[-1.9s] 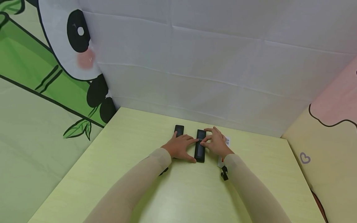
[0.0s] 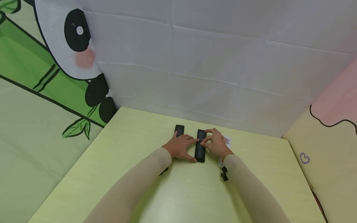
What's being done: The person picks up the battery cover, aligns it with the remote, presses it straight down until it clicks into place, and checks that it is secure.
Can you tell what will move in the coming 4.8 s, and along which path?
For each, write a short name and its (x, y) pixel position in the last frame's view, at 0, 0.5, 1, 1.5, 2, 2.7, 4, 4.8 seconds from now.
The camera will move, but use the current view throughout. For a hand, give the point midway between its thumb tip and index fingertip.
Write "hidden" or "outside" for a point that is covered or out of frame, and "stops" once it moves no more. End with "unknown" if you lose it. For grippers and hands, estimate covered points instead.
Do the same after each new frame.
right hand: (196, 144) (197, 145) (195, 146) (196, 145) (196, 145) (195, 146) (195, 145) (206, 144)

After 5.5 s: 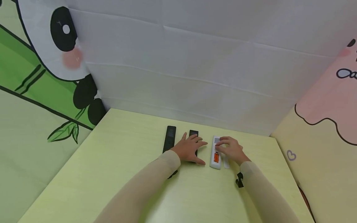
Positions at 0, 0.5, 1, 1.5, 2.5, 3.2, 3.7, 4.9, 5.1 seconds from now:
white battery cover: (226, 162) (226, 162) (226, 162) (226, 163) (226, 163) (224, 161) (222, 158) (217, 157) (217, 156)
left hand: (201, 153) (204, 155) (207, 156) stops
right hand: (211, 147) (218, 153) (219, 156) (219, 156) (219, 156) (218, 153) (216, 150) (213, 149) (212, 149)

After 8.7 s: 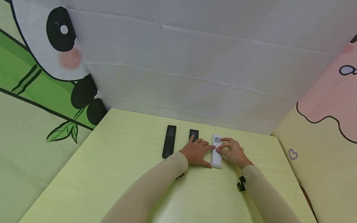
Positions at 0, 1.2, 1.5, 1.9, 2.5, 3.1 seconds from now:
right hand: (212, 150) (215, 144) (216, 145) (215, 143) (213, 141) (216, 140)

